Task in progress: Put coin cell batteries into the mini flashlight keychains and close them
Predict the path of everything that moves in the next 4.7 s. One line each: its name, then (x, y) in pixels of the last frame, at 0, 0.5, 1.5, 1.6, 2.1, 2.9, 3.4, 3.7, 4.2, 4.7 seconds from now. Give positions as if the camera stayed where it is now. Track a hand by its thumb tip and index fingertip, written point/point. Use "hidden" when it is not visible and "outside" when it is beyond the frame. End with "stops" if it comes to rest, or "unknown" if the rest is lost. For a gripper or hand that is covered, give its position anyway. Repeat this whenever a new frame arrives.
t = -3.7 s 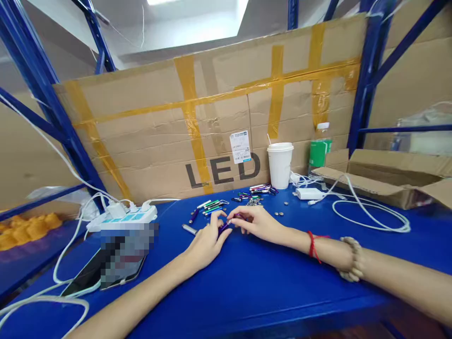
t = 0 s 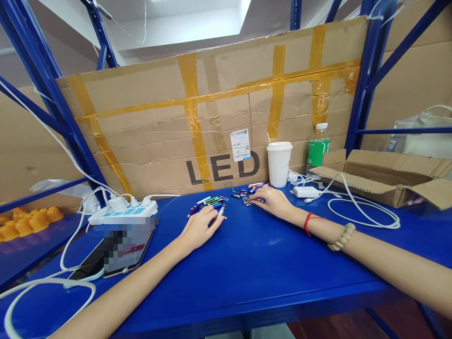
silver mini flashlight: (221, 212) (218, 212) (217, 223) stops
left hand: (222, 217)/(220, 224) (219, 215)/(222, 211) (225, 223)/(224, 223) (225, 223)/(223, 224) (223, 221)/(224, 223) (223, 221)/(228, 218) (222, 219)/(223, 218) (225, 221)/(223, 219) (228, 224)/(227, 227) (228, 224)/(228, 226)
right hand: (253, 201)/(251, 202) (239, 212)/(236, 211) (227, 221)/(224, 214) (226, 222)/(225, 214) (228, 228)/(225, 226) (234, 221)/(230, 222) (232, 223)/(230, 225) (232, 222)/(234, 224) (229, 215)/(230, 216) (228, 222)/(227, 222)

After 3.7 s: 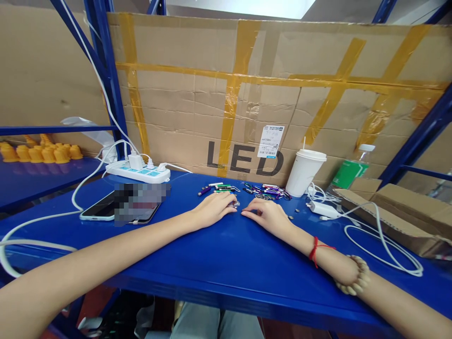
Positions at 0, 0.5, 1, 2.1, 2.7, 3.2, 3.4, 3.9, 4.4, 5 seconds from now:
left hand: (236, 209)/(234, 206) (241, 212)/(237, 214) (241, 212)/(238, 214) (236, 207)/(235, 206) (237, 209)/(235, 208) (239, 210)/(239, 212) (239, 211)/(238, 213) (237, 208)/(235, 209) stops
right hand: (242, 212)/(243, 214) (246, 203)/(245, 206) (243, 211)/(241, 210) (243, 212)/(238, 211) (243, 213)/(244, 214) (247, 208)/(243, 207) (246, 211)/(242, 210) (245, 208)/(248, 197) (251, 207)/(255, 204) (250, 208)/(248, 211)

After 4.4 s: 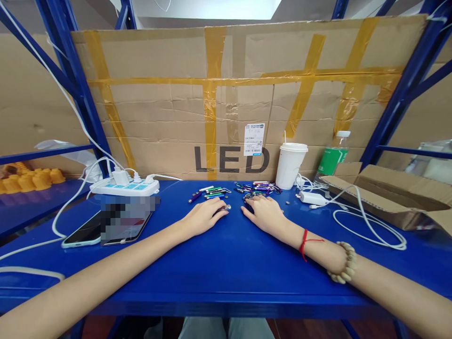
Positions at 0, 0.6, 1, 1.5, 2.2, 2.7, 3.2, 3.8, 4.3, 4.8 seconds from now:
coin cell battery: hidden hidden hidden hidden hidden hidden hidden (231, 217) (236, 205) (236, 207)
left hand: (228, 211)/(226, 212) (228, 211)/(227, 212) (228, 213)/(228, 214) (226, 208)/(226, 209) (226, 209)/(227, 210) (227, 210)/(226, 212) (223, 202)/(229, 199) (225, 206)/(231, 205) (227, 209)/(232, 207) (229, 212)/(236, 211)
right hand: (242, 207)/(246, 204) (240, 208)/(240, 211) (236, 208)/(234, 207) (239, 209)/(236, 193) (242, 207)/(239, 207) (238, 210)/(240, 209) (236, 214)/(232, 213) (234, 221)/(229, 220) (240, 210)/(236, 204) (240, 212)/(235, 207)

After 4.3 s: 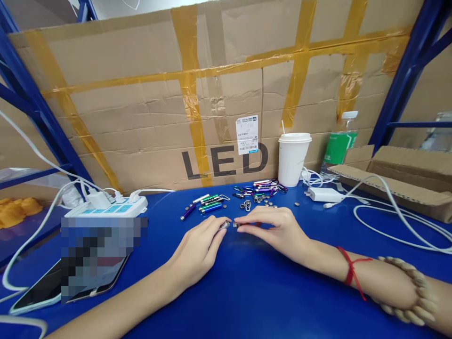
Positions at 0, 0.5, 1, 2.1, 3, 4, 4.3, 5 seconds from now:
silver mini flashlight: (225, 225) (229, 228) (233, 243) (232, 235) (228, 232) (234, 242) (231, 245) (229, 238)
coin cell battery: (234, 225) (234, 227) (237, 243) hidden hidden hidden hidden hidden
left hand: (224, 230)/(232, 224) (227, 234)/(236, 229) (233, 244)/(240, 250) (233, 239)/(242, 233) (229, 235)/(237, 230) (234, 246)/(246, 243) (232, 245)/(231, 250) (232, 241)/(241, 234)
right hand: (241, 230)/(235, 224) (241, 233)/(234, 228) (243, 244)/(241, 248) (233, 236)/(244, 237) (237, 236)/(236, 226) (241, 245)/(244, 250) (237, 249)/(246, 250) (233, 243)/(244, 242)

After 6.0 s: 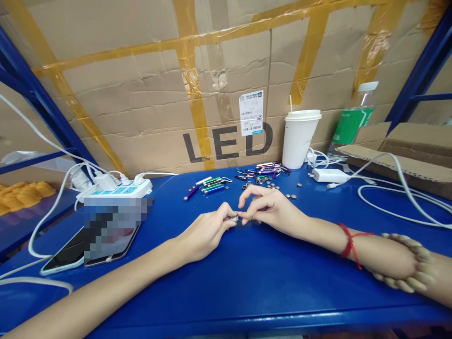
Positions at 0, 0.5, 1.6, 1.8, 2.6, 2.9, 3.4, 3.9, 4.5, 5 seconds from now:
silver mini flashlight: (233, 218) (233, 219) (233, 216) (233, 218) (234, 218) (235, 219) (234, 219) (235, 220) (234, 217) (228, 210)
left hand: (233, 220)/(234, 224) (233, 219)/(231, 225) (233, 217)/(239, 219) (235, 220)/(240, 221) (236, 220)/(240, 220) (235, 220)/(241, 221) (235, 222)/(240, 222) (234, 226)/(240, 221) (232, 220)/(238, 220) (227, 212)/(233, 211)
right hand: (242, 215)/(244, 224) (238, 221)/(247, 224) (245, 199)/(238, 187) (246, 199)/(238, 191) (249, 197)/(247, 196) (249, 198)/(249, 195) (247, 195)/(248, 193) (239, 210)/(236, 208) (248, 193)/(248, 194) (232, 190)/(235, 191)

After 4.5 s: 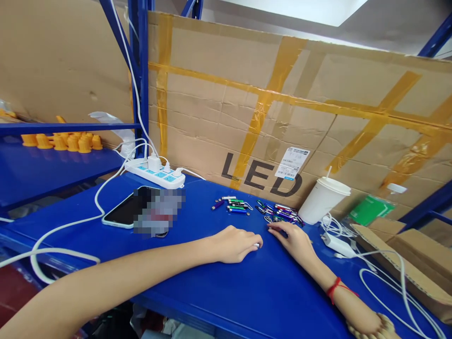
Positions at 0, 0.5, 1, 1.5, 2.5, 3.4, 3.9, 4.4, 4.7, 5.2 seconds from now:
silver mini flashlight: (256, 245) (252, 236) (247, 224) (237, 227) (239, 235) (239, 241) (235, 238) (239, 237) (237, 233) (237, 233)
coin cell battery: hidden hidden (256, 210) (244, 224) (244, 232) hidden hidden hidden hidden hidden
left hand: (255, 247)/(258, 249) (253, 238)/(255, 239) (247, 224)/(252, 226) (234, 227)/(239, 234) (235, 235)/(237, 241) (238, 243)/(237, 247) (240, 241)/(243, 238) (242, 238)/(249, 239) (238, 236)/(245, 237) (237, 233)/(243, 237)
right hand: (269, 228)/(266, 227) (260, 220)/(257, 221) (257, 210)/(253, 207) (246, 223)/(239, 221) (245, 232)/(243, 230) (242, 237)/(249, 249) (242, 230)/(252, 244) (245, 238)/(250, 246) (244, 238)/(247, 240) (246, 233)/(243, 229)

